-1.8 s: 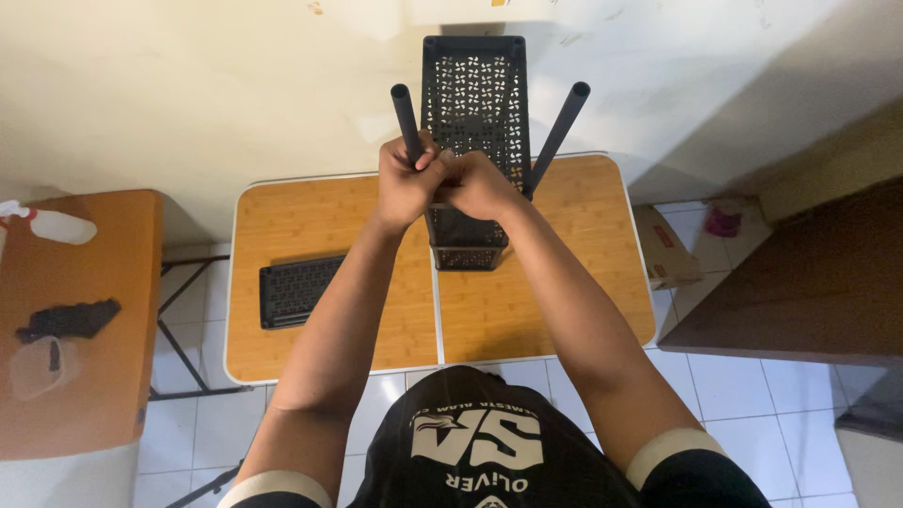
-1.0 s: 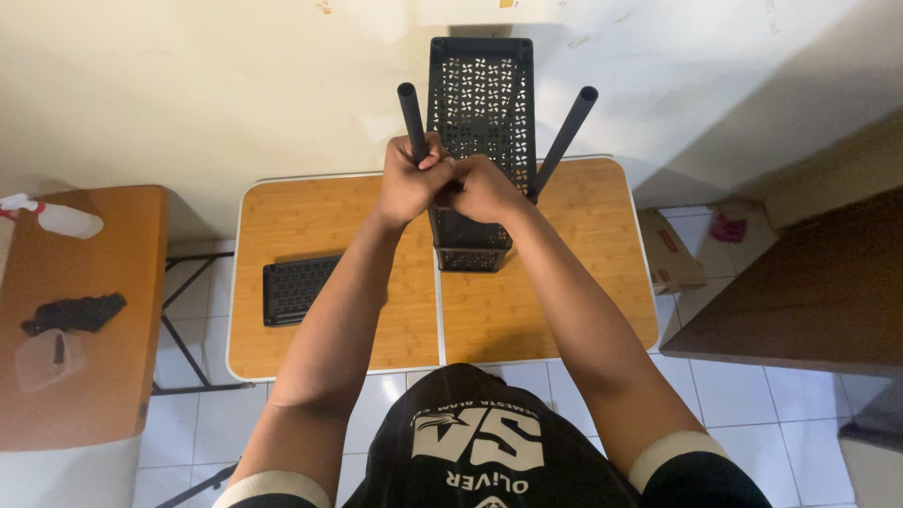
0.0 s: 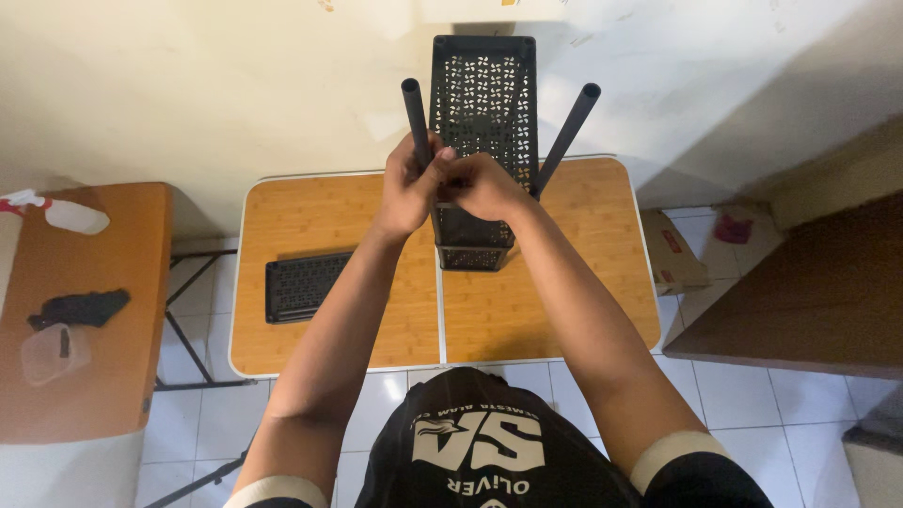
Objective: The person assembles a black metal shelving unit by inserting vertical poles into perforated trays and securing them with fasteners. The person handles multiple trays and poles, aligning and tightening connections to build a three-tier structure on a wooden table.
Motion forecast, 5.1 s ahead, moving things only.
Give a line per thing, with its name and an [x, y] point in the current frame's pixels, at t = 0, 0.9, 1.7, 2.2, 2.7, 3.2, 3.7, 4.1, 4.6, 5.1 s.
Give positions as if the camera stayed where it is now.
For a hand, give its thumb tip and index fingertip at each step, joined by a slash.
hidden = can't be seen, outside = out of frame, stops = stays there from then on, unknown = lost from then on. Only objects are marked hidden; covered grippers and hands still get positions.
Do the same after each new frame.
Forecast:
left hand: [450, 153]/[435, 160] [439, 169]/[424, 173] [439, 173]/[424, 176] [439, 173]/[426, 177] [432, 169]/[416, 172] [436, 172]/[417, 177] [436, 173]/[418, 174] [432, 175]/[405, 184] [433, 174]/[410, 181] [434, 169]/[415, 179]
right hand: [437, 195]/[435, 189] [431, 190]/[429, 187] [431, 194]/[431, 189] [429, 193]/[430, 186] [431, 191]/[423, 178] [431, 194]/[432, 197] [428, 194]/[431, 195] [426, 199]/[417, 183] [433, 200]/[422, 183] [435, 197]/[430, 193]

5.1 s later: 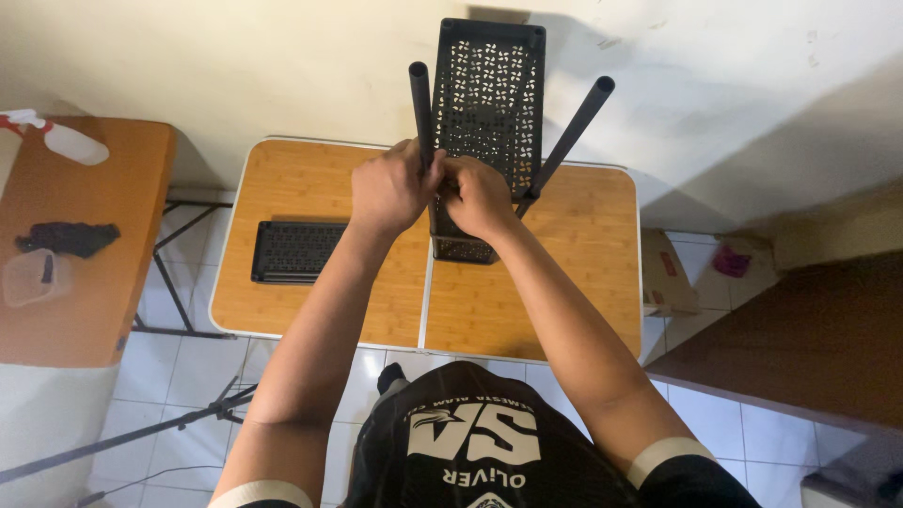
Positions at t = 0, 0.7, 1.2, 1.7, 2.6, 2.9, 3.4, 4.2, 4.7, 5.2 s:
black tube pole: [423, 117] [429, 117] [435, 121] [430, 119] [420, 115] [425, 120] [414, 112] [410, 110] stops
left hand: [442, 153]/[421, 160] [443, 160]/[425, 157] [442, 162]/[424, 156] [440, 165]/[423, 160] [436, 162]/[421, 159] [413, 153]/[413, 143] [420, 164]/[425, 144] [417, 162]/[425, 149] [431, 165]/[419, 149] [427, 163]/[425, 152]
right hand: [440, 182]/[435, 177] [435, 184]/[436, 182] [438, 184]/[442, 185] [434, 183]/[438, 182] [426, 181]/[422, 168] [429, 181]/[418, 168] [425, 177]/[409, 158] [423, 174]/[413, 166] [421, 176]/[418, 172] [417, 178]/[416, 176]

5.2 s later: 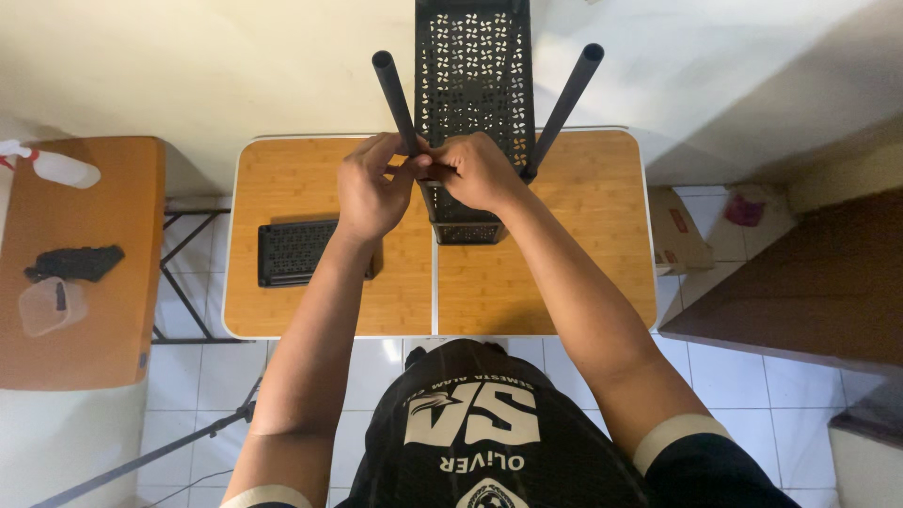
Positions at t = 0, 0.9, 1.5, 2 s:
left hand: [426, 155]/[423, 144] [422, 154]/[407, 123] [423, 156]/[421, 141] [423, 154]/[424, 142]

